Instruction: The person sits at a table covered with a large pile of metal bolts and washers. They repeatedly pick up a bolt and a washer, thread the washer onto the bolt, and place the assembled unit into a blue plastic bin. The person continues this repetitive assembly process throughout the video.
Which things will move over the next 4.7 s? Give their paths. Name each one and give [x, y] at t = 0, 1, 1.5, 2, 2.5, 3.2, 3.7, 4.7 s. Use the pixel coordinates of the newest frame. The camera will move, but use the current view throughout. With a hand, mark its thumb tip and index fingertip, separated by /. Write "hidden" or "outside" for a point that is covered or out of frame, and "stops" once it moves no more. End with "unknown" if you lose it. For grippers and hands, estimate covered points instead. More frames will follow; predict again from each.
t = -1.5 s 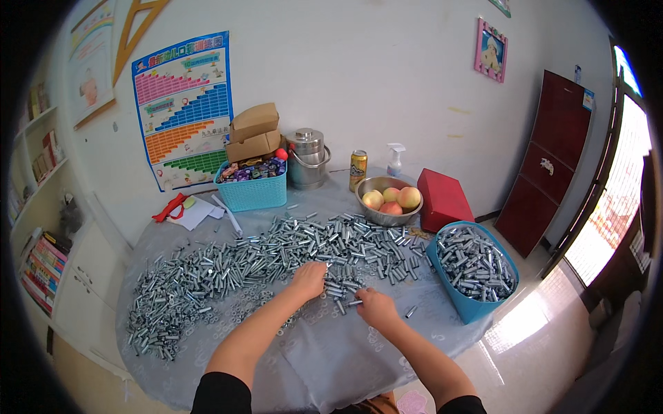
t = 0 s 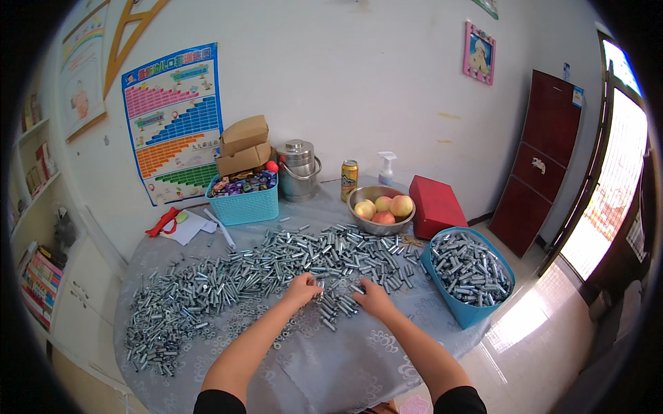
handful of expansion bolts: [314, 283] [457, 262] hidden hidden hidden hidden hidden hidden
handful of expansion bolts: [358, 289] [505, 266] hidden hidden hidden hidden hidden hidden
handful of expansion bolts: hidden hidden hidden hidden [298, 287] [299, 270] [312, 269] [350, 255]
handful of expansion bolts: hidden hidden hidden hidden [345, 303] [355, 295] [335, 285] [398, 267]
left hand: [322, 290]/[313, 288] [465, 269]/[461, 261] [420, 265]/[427, 254] [291, 289]/[292, 285] [304, 296]/[292, 292] [311, 282]/[303, 278] [315, 272]/[306, 270] [355, 259]/[345, 261]
right hand: [353, 294]/[359, 288] [501, 268]/[508, 264] [493, 278]/[495, 268] [352, 309]/[352, 297] [345, 312]/[351, 298] [352, 302]/[357, 292] [338, 291]/[336, 283] [393, 271]/[401, 276]

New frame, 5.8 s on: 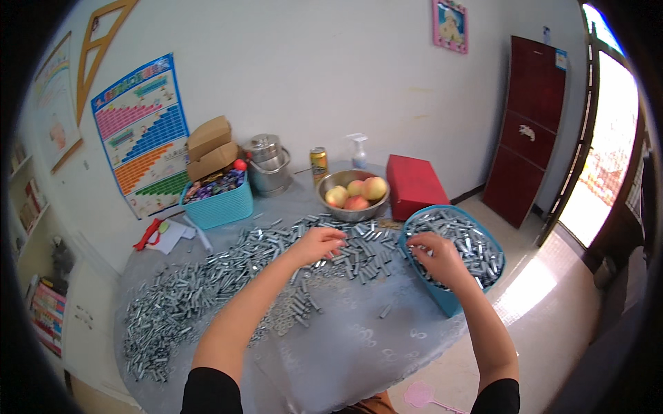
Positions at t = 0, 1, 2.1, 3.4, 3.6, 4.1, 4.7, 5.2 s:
handful of expansion bolts: hidden [302, 291] [326, 296] [307, 308] [338, 291] [471, 224] hidden hidden
handful of expansion bolts: hidden hidden [304, 306] [287, 315] [305, 332] [301, 331] [270, 306] [243, 310]
assembled expansion bolt: hidden [238, 352] [238, 352] [238, 352] [238, 352] [238, 352] [238, 352] [279, 278]
left hand: [340, 243]/[345, 237] [286, 298]/[281, 294] [298, 304]/[301, 298] [290, 319]/[287, 313] [301, 338]/[298, 329] [299, 339]/[298, 329] [277, 314]/[270, 310] [251, 316]/[246, 315]
right hand: [418, 249]/[413, 244] [298, 299]/[309, 289] [319, 296]/[327, 290] [304, 322]/[314, 308] [332, 303]/[348, 296] [465, 230]/[475, 224] [310, 354]/[308, 342] [306, 276]/[310, 269]

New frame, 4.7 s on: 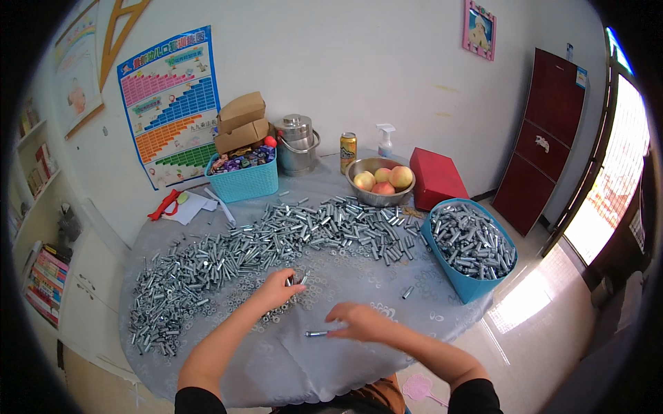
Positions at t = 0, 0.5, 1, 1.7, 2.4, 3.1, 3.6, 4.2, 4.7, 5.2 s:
handful of expansion bolts: [296, 280] [268, 283] [264, 285] [424, 236] hidden hidden hidden hidden hidden hidden
assembled expansion bolt: [316, 333] [339, 246] [324, 242] hidden hidden hidden hidden hidden hidden hidden
left hand: [303, 289]/[296, 285] [276, 290]/[270, 289] [274, 290]/[268, 290] [431, 242]/[422, 247] [385, 235]/[387, 225] [405, 253]/[405, 244] [468, 251]/[459, 221] [469, 263]/[464, 230] [466, 275]/[466, 240] [351, 267]/[344, 245]
right hand: [334, 330]/[332, 318] [333, 254]/[337, 248] [323, 247]/[328, 240] [479, 234]/[487, 238] [458, 239]/[467, 219] [457, 210]/[459, 204] [471, 231]/[472, 215] [489, 224]/[487, 217] [486, 248]/[495, 231] [476, 248]/[479, 235]

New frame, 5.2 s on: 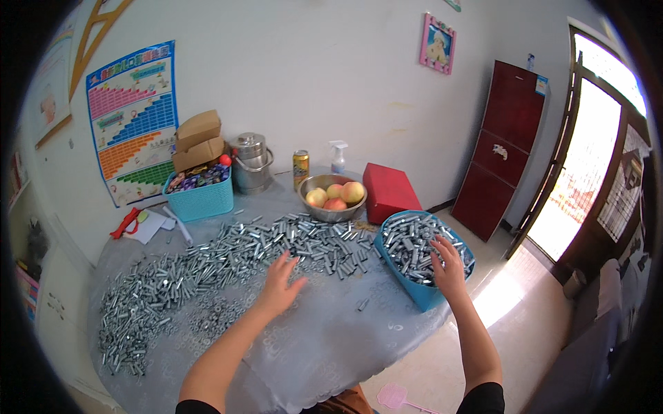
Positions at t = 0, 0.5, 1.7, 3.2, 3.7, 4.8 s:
metal bolt sleeve: [363, 305] [350, 300] [265, 299] [262, 307] [240, 306] [250, 311]
threaded metal bolt: hidden hidden [212, 270] [254, 312] [239, 308] [249, 314]
metal washer: hidden hidden hidden hidden [273, 315] [266, 296]
left hand: [306, 282]/[298, 260] [214, 310]/[212, 299] [218, 278]/[215, 276] [248, 315]/[251, 313] [235, 310]/[237, 305] [243, 314]/[247, 311]
right hand: [432, 257]/[434, 244] [350, 307]/[353, 298] [267, 305]/[269, 299] [262, 313]/[263, 303] [276, 316]/[276, 308] [270, 300]/[268, 300]

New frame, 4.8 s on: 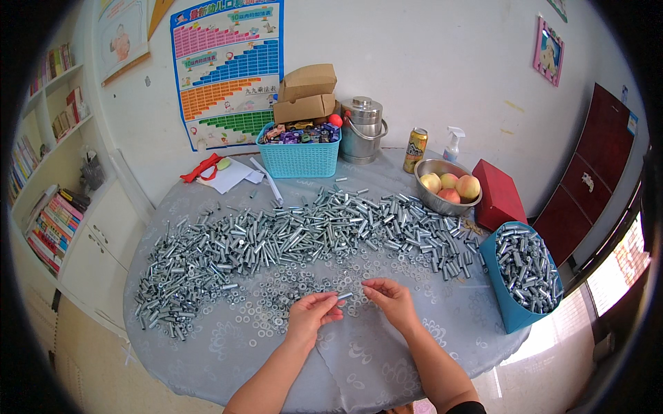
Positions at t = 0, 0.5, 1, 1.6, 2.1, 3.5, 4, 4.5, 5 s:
metal bolt sleeve: [342, 297] [344, 297] [333, 291] [343, 296] [331, 288] [339, 294] [341, 296] [350, 298] [410, 300]
threaded metal bolt: [338, 299] [339, 299] [329, 293] [339, 297] [327, 290] [335, 297] [337, 297] [345, 300] [409, 304]
metal washer: [364, 284] [355, 293] [341, 288] hidden hidden hidden hidden hidden hidden
small metal nut: hidden hidden hidden hidden [342, 298] [367, 290] [368, 289] [357, 295] hidden
left hand: [332, 299]/[335, 295] [332, 298]/[336, 296] [324, 293]/[327, 290] [331, 297]/[334, 295] [320, 291]/[323, 289] [328, 295]/[332, 295] [329, 295]/[332, 295] [337, 298]/[339, 296] [354, 309]/[354, 304]
right hand: [367, 289]/[364, 288] [358, 297]/[357, 290] [353, 308]/[356, 302] [359, 295]/[359, 286] [349, 304]/[345, 293] [368, 292]/[360, 296] [369, 289]/[361, 296] [364, 289]/[356, 290] [404, 287]/[414, 292]

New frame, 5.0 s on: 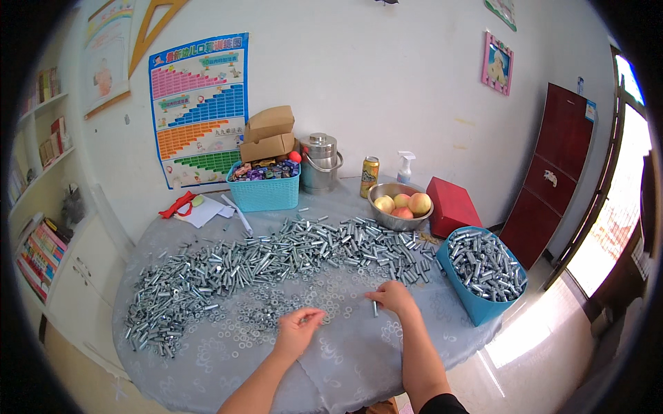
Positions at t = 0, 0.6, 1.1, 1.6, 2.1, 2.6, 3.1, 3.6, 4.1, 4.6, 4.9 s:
metal bolt sleeve: hidden [383, 275] [345, 281] [346, 288] [378, 269] [368, 276] [357, 285] stops
threaded metal bolt: hidden hidden [277, 262] [329, 291] [345, 282] [328, 288] [311, 309] [300, 305] [305, 312] [313, 315] [300, 307]
metal bolt sleeve: hidden hidden hidden hidden hidden [342, 285] [325, 304] [303, 304] [307, 311] [315, 314] [303, 306]
left hand: [321, 317]/[322, 313] [272, 274]/[271, 271] [277, 268]/[275, 264] [335, 294]/[331, 290] [354, 285]/[348, 280] [322, 295]/[328, 289] [313, 306]/[317, 301] [302, 305]/[306, 301] [305, 311]/[311, 309] [309, 314]/[316, 312] [295, 307]/[303, 305]
right hand: [368, 297]/[379, 301] [382, 280]/[387, 277] [354, 287]/[354, 282] [358, 283]/[351, 283] [386, 268]/[381, 267] [352, 287]/[350, 279] [335, 305]/[333, 298] [332, 317]/[331, 309] [330, 313]/[332, 310] [322, 316]/[321, 310] [328, 312]/[329, 307]

